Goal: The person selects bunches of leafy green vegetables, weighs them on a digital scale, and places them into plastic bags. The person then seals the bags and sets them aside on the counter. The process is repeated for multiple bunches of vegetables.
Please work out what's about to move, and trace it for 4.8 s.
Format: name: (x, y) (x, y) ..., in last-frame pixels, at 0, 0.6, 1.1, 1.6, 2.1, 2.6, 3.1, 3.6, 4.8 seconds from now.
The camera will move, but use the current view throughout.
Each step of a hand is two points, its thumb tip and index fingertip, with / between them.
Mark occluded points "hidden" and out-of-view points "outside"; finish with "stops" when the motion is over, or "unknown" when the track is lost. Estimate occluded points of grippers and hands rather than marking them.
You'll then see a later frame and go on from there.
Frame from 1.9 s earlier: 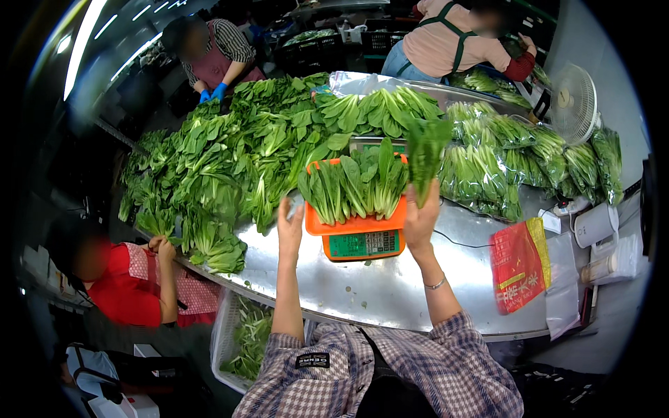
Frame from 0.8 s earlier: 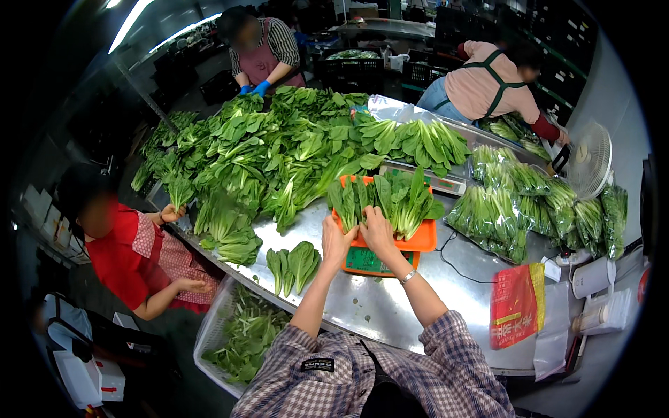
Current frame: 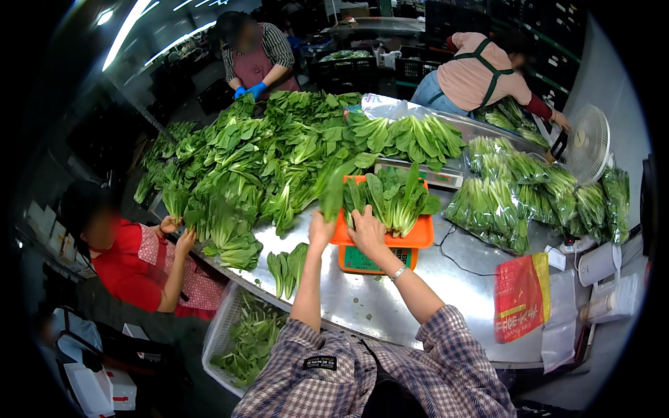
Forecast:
small stalk of leafy greens: (332, 194) (280, 267) (279, 265) (279, 265) (279, 265) hidden hidden hidden hidden
small stalk of leafy greens: (353, 196) (353, 196) (353, 196) (351, 205) (340, 192) (284, 266) hidden hidden hidden
red and yellow plastic rice bag: (522, 297) (522, 297) (522, 298) (480, 305) (473, 299) stops
left hand: (332, 220)/(321, 213) (293, 291)/(266, 272) (289, 260)/(265, 246) (355, 232)/(344, 225) (342, 216)/(340, 212) (298, 298)/(286, 292) (333, 272)/(325, 270) (331, 277)/(324, 275) (304, 245)/(297, 240)
right hand: (351, 228)/(357, 219) (381, 233)/(381, 219) (499, 317)/(507, 314) (448, 287)/(453, 286) (374, 213)/(377, 212) (468, 270)/(470, 268) (463, 281)/(464, 283) (416, 220)/(415, 233) (453, 269)/(452, 264)

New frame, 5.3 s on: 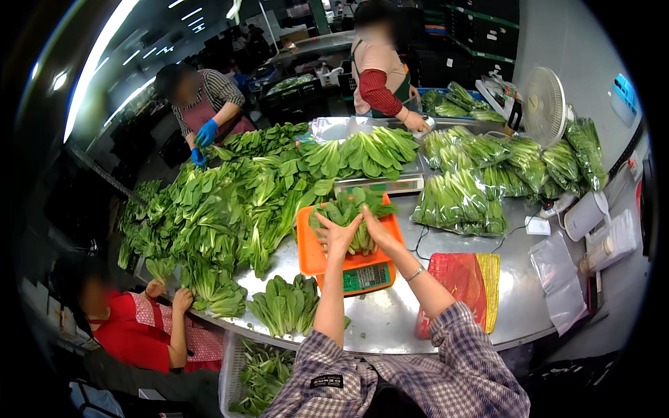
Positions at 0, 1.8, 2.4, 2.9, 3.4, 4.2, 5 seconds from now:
large bunch of leafy greens: (355, 217) (345, 215) (358, 226) (458, 279) (466, 292) (452, 289) (460, 290)
left hand: (362, 217)/(313, 216) (336, 243)/(320, 220) (342, 246)/(333, 231) (446, 291)/(432, 278) (444, 301)/(437, 291) (451, 285)/(416, 276) (457, 291)/(425, 280)
right hand: (368, 206)/(365, 206) (346, 245)/(351, 220) (353, 253)/(358, 238) (449, 296)/(461, 283) (449, 305)/(464, 295) (459, 324)/(457, 319) (425, 383)/(423, 374)

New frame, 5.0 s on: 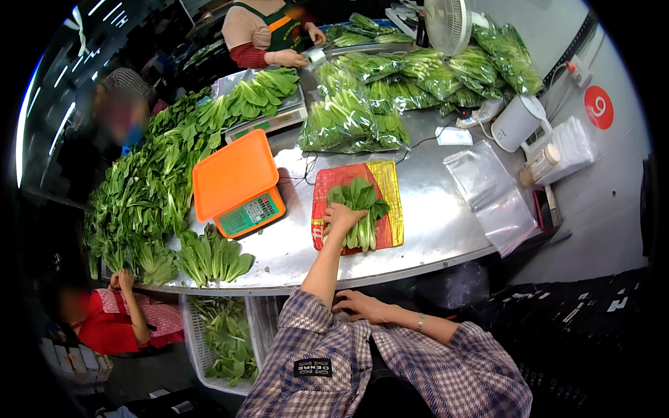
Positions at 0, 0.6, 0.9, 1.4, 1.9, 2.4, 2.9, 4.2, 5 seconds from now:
large bunch of leafy greens: (359, 211) (353, 211) (351, 220) (349, 216) (338, 214) (338, 228) (338, 224) (352, 199) (540, 262)
red and yellow plastic rice bag: (358, 203) (349, 207) (352, 211) (356, 211) (348, 205) (351, 216) (354, 215) (363, 212) (533, 270)
left hand: (365, 214)/(331, 207) (367, 225)/(335, 213) (364, 225)/(329, 215) (356, 226)/(331, 205) (343, 216)/(342, 210) (321, 212)/(309, 197) (329, 212)/(322, 220) (361, 212)/(334, 208) (493, 240)/(492, 221)
right hand: (344, 315)/(340, 305) (366, 240)/(367, 234) (376, 255)/(376, 242) (389, 238)/(378, 234) (345, 210)/(328, 205) (345, 228)/(332, 216) (348, 224)/(338, 212) (349, 194)/(346, 169) (536, 261)/(549, 255)

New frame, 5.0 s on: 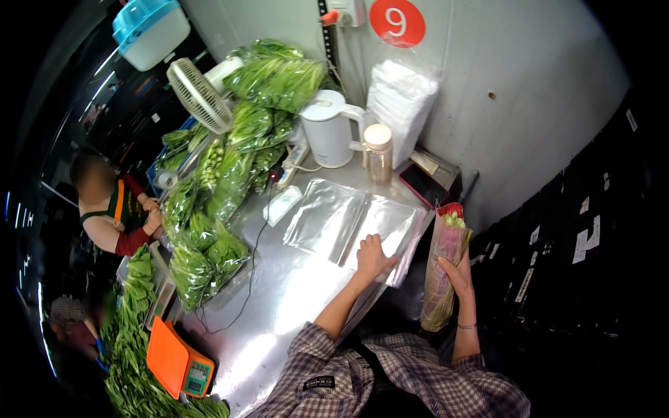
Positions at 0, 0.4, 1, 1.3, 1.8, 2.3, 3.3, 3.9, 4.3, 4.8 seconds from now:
large bunch of leafy greens: (450, 251) (448, 256) (392, 262) (380, 243) (317, 262) (278, 286) (256, 328) (254, 326) (279, 312) (288, 297)
red and yellow plastic rice bag: (445, 269) (448, 273) (411, 274) (398, 261) (344, 285) (297, 309) (268, 341) (267, 337) (284, 315) (282, 303)
clear plastic bag: (389, 236) (387, 235) (387, 220) (355, 214) (302, 253) (263, 280) (256, 334) (270, 331) (276, 319) (289, 296)
left hand: (392, 258)/(378, 243) (388, 258)/(377, 243) (366, 238)/(369, 233) (356, 245)/(356, 235) (348, 268)/(351, 255) (303, 298)/(305, 295) (304, 335)/(276, 330) (312, 322)/(307, 317) (267, 290)/(263, 288) (288, 330)/(237, 306)
right hand: (440, 260)/(460, 229) (438, 269)/(461, 239) (399, 287)/(395, 244) (384, 268)/(385, 226) (326, 276)/(321, 242) (287, 308)/(277, 265) (264, 337)/(235, 320) (259, 335)/(234, 318) (263, 314)/(245, 295) (263, 310)/(264, 293)

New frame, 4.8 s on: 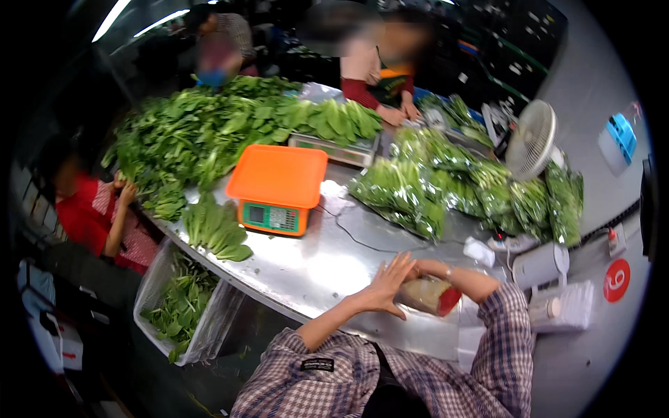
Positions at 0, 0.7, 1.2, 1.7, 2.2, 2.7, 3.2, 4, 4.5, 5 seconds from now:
large bunch of leafy greens: (420, 294) (400, 261) (406, 283) (415, 271) (403, 277) (420, 270) (414, 269) (449, 260) (425, 275) (423, 275)
red and yellow plastic rice bag: (429, 296) (414, 261) (413, 282) (425, 274) (509, 271) (497, 287) (489, 290) stops
clear plastic bag: (420, 294) (406, 264) (408, 282) (406, 275) (397, 279) (416, 276) (408, 270) (452, 249) (415, 289) (415, 293)
left hand: (406, 312)/(414, 258) (391, 273)/(392, 251) (396, 295)/(403, 267) (390, 288)/(397, 255) (386, 284)/(387, 256) (375, 271)/(379, 261) (367, 252)/(367, 253) (396, 241)/(398, 242) (376, 312)/(363, 302) (366, 330)/(363, 335)
right hand: (399, 277)/(407, 268) (417, 282)/(422, 270) (421, 298)/(424, 297) (418, 296)/(419, 290) (555, 289)/(563, 281) (469, 311)/(474, 306) (452, 264)/(448, 266) (503, 284)/(488, 285) (425, 329)/(437, 324) (389, 342)/(394, 336)

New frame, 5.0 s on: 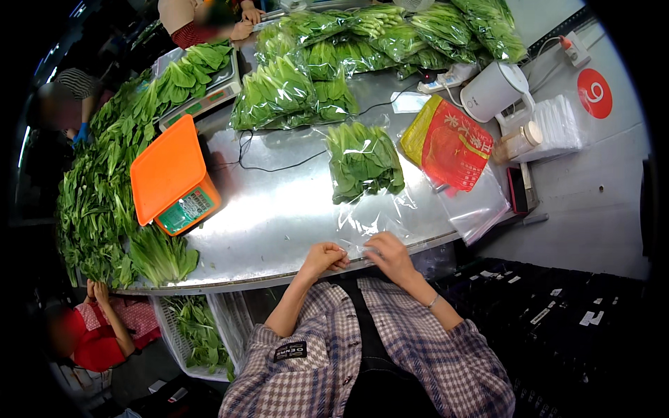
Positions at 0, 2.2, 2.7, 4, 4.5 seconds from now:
large bunch of leafy greens: (365, 162) (365, 162) (365, 162) (369, 197) (367, 192)
left hand: (343, 250)/(344, 255) (327, 227)/(336, 222) (331, 222)/(337, 216) (337, 166)/(338, 172) (338, 165)/(331, 174)
right hand: (369, 254)/(371, 245) (439, 286)/(442, 281) (409, 215)/(407, 212) (407, 158)/(395, 163) (396, 159)/(400, 158)

